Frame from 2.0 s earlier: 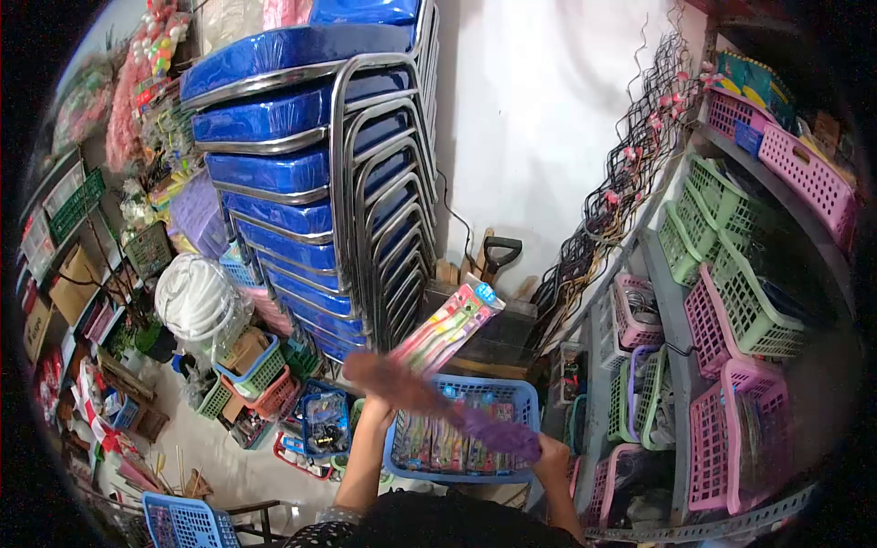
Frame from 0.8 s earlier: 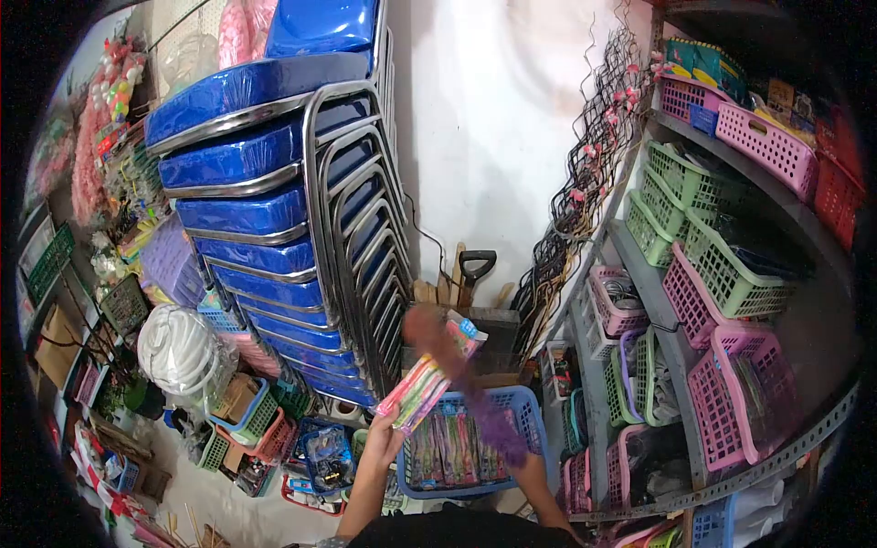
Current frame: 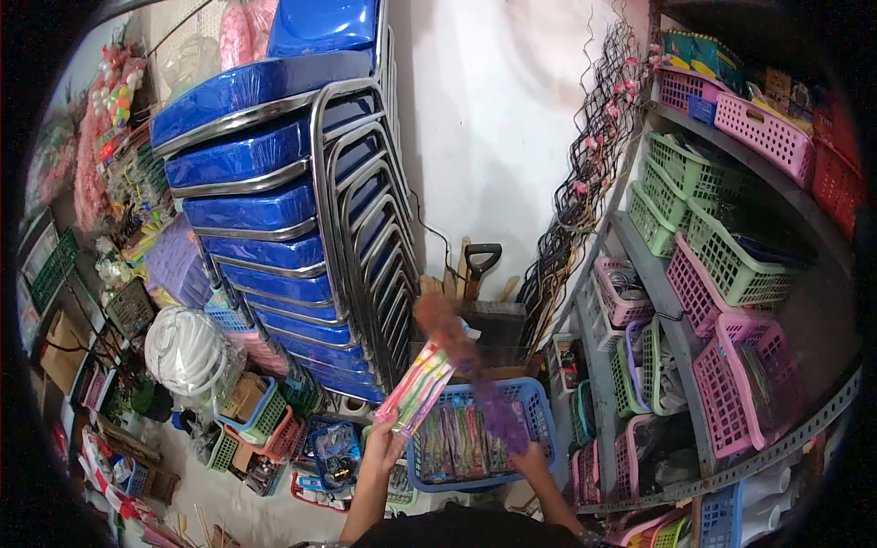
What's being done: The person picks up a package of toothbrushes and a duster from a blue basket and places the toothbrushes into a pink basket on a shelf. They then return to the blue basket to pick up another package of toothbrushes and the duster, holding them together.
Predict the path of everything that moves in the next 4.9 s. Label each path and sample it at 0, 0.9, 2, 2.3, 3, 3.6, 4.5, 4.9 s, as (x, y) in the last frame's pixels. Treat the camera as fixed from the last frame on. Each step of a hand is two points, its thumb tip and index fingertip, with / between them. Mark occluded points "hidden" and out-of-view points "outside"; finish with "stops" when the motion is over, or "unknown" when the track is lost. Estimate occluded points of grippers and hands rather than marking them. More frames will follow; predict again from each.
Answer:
purple and brown feather duster: (478, 382) (549, 352) (590, 317) (554, 331) (516, 361) (501, 384) (495, 378) (505, 387)
pink toothbrush package bundle: (423, 379) (442, 387) (501, 392) (474, 358) (453, 344) (467, 333) (431, 374) (412, 396)
left hand: (393, 411)/(400, 397) (417, 420)/(418, 404) (469, 419)/(476, 406) (446, 400)/(449, 382) (424, 375)/(430, 361) (431, 377)/(436, 367) (397, 404)/(405, 390) (377, 426)/(383, 412)
right hand: (509, 453)/(515, 447) (521, 410)/(527, 427) (528, 387)/(530, 380) (552, 407)/(562, 396) (551, 427)/(556, 421) (555, 430)/(564, 423) (526, 444)/(538, 437) (528, 447)/(538, 443)

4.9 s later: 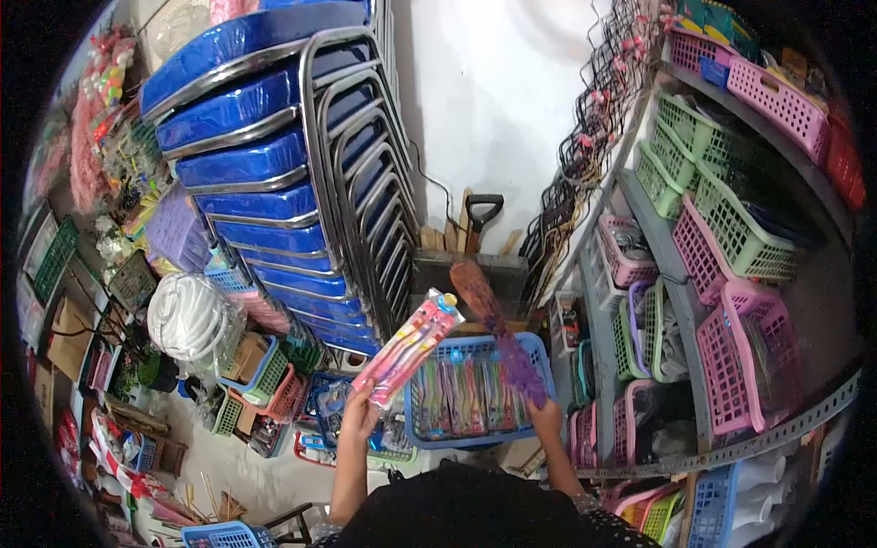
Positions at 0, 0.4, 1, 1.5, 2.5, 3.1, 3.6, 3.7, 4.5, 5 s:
purple and brown feather duster: (504, 341) (471, 404) (486, 399) stops
pink toothbrush package bundle: (407, 348) (378, 373) (446, 367) (603, 349) (792, 313) (776, 345) (769, 348) (772, 344) hidden hidden
left hand: (371, 380)/(378, 365) (335, 402)/(343, 390) (387, 383)/(400, 372) (539, 329)/(549, 327) (796, 296)/(798, 293) (761, 330)/(762, 333) (757, 332)/(756, 332) (764, 327)/(764, 326) (501, 364)/(496, 362) (429, 416)/(425, 415)
right hand: (526, 405)/(536, 401) (513, 432)/(527, 424) (531, 392)/(534, 389) (662, 356)/(664, 344) (816, 305)/(826, 306) (799, 356)/(805, 364) (775, 358)/(781, 362) (777, 352)/(782, 358) (579, 373)/(580, 366) (444, 421)/(456, 421)

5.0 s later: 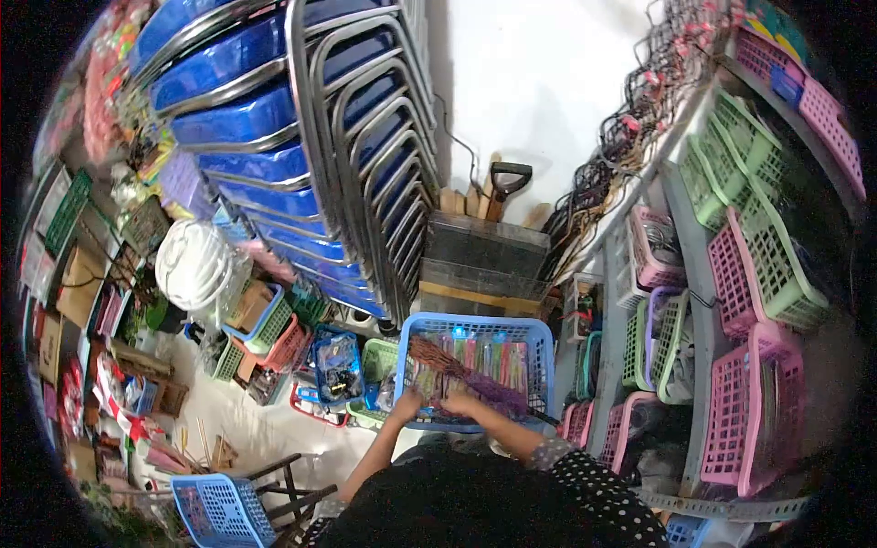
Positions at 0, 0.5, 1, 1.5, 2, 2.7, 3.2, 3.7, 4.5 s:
purple and brown feather duster: (473, 379) (473, 379) (473, 379) (496, 378) (537, 328) (532, 336) (517, 338) (483, 364) (474, 350)
green and pink toothbrush package bundle: (429, 388) (432, 394) (433, 414) (409, 383) (409, 353) (470, 342) (490, 336) (496, 328) (486, 329)
left hand: (420, 393)/(416, 391) (417, 393)/(419, 393) (381, 388)/(399, 387) (364, 393)/(374, 384) (368, 386)/(381, 373) (436, 376)/(445, 359) (460, 372)/(469, 355) (460, 376)/(468, 360) (448, 375)/(456, 363)
right hand: (434, 401)/(447, 402) (443, 400)/(449, 399) (480, 419)/(478, 414) (501, 397)/(518, 383) (542, 392)/(551, 380) (565, 393)/(572, 388) (552, 403)/(557, 396) (550, 406)/(555, 398) (543, 397)/(547, 392)

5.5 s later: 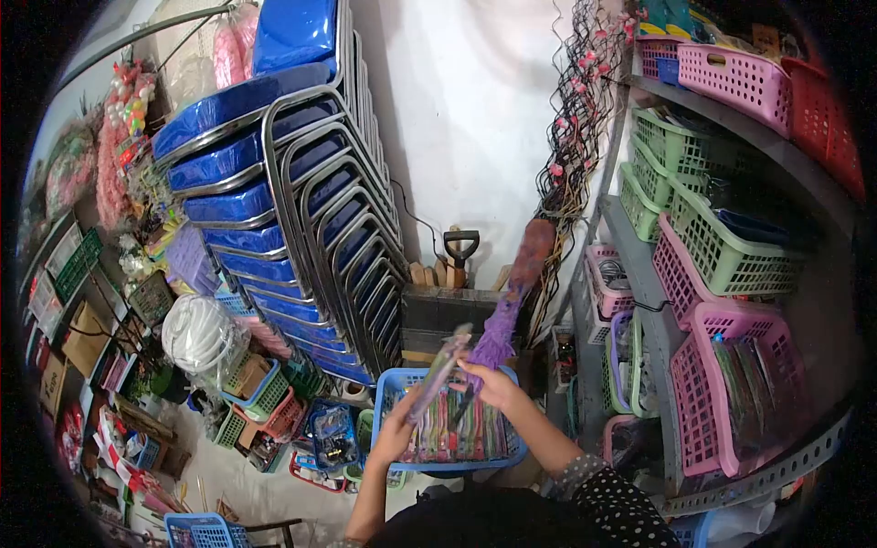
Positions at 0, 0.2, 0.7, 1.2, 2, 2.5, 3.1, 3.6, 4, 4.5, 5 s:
purple and brown feather duster: (507, 308) (512, 312) (533, 327) (443, 398) (454, 366) (443, 406) (469, 380) (454, 376) (469, 398) (456, 419) (457, 426)
green and pink toothbrush package bundle: (438, 374) (441, 371) (451, 376) (414, 349) (408, 364) (410, 363) (420, 379) (396, 376) (388, 381) (347, 388) (376, 381)
left hand: (414, 419)/(416, 390) (417, 426)/(425, 388) (411, 411)/(428, 394) (380, 393)/(391, 381) (380, 394)/(394, 383) (374, 403)/(391, 394) (386, 404)/(400, 396) (362, 394)/(382, 386) (352, 398)/(370, 392) (315, 409)/(333, 402) (332, 398)/(353, 393)
right hand: (464, 362)/(456, 357) (463, 364)/(453, 347) (485, 369)/(471, 347) (502, 400)/(502, 374) (508, 408)/(513, 397) (504, 411)/(509, 401) (509, 424)/(515, 415) (488, 433)/(494, 424) (483, 441)/(492, 435) (498, 441)/(500, 441) (472, 405)/(478, 400)

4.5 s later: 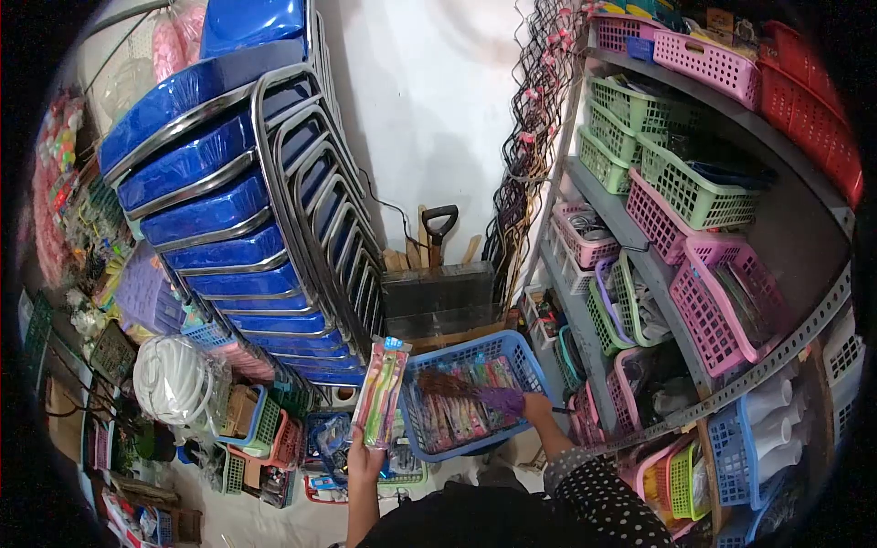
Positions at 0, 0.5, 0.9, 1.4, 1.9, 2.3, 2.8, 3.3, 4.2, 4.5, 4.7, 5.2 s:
green and pink toothbrush package bundle: (381, 392) (414, 374) (562, 324) (750, 267) (740, 284) (728, 292) (732, 291) (735, 283) hidden hidden hidden hidden
multicolor toothbrush package bundle: hidden hidden hidden hidden hidden hidden hidden hidden (505, 371) (500, 375) (501, 378) (470, 371)
left hand: (353, 425)/(369, 412) (373, 407)/(392, 395) (493, 324)/(514, 324) (708, 233)/(711, 235) (723, 266)/(717, 246) (710, 277)/(702, 266) (715, 272)/(704, 268) (702, 276)/(711, 258) (443, 408)/(439, 404) (458, 412)/(456, 409) (464, 402)/(462, 399) (461, 383)/(439, 359)
right hand: (525, 402)/(526, 402) (505, 372)/(503, 367) (645, 300)/(622, 305) (782, 311)/(789, 299) (761, 315)/(775, 300) (745, 306)/(743, 334) (748, 302)/(745, 324) (755, 303)/(757, 304) (494, 380)/(495, 378) (485, 390)/(488, 374) (487, 395)/(499, 371) (487, 377)/(488, 364)

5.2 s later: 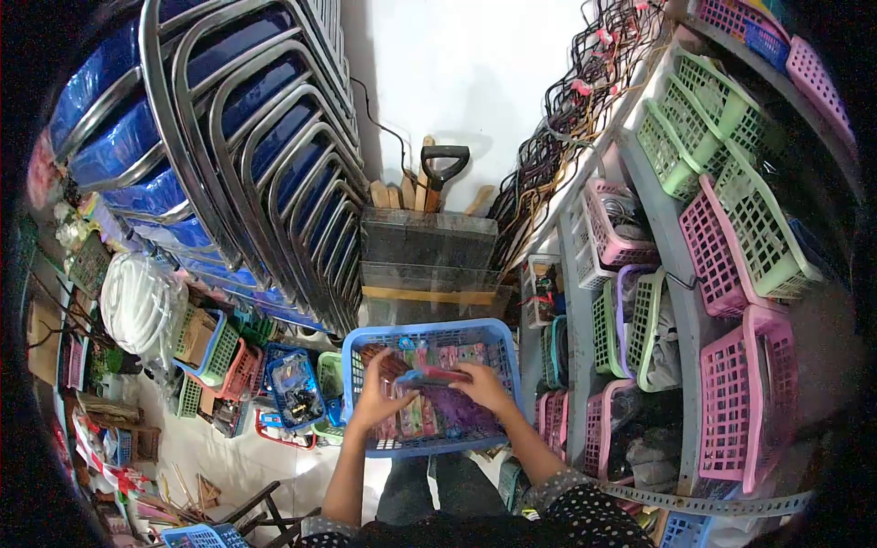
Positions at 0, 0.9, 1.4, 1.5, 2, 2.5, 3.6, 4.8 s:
purple and brown feather duster: (441, 397) (446, 384) (379, 406) (392, 375) (421, 338) (438, 332) (441, 342) (579, 295)
multicolor toothbrush package bundle: (430, 375) (348, 364) (346, 341) (345, 338) (330, 358) (339, 361) (411, 353) (493, 375)
left hand: (413, 392)/(393, 355) (315, 400)/(324, 385) (310, 393)/(315, 378) (310, 390)/(317, 377) (307, 391)/(315, 380) (313, 398)/(322, 387) (382, 404)/(385, 392) (446, 413)/(455, 398)
right hand: (452, 384)/(457, 366) (489, 432)/(499, 414) (452, 451)/(465, 423) (451, 444)/(463, 424) (455, 428)/(479, 411) (466, 425)/(482, 415) (516, 401)/(527, 388) (542, 350)/(540, 344)

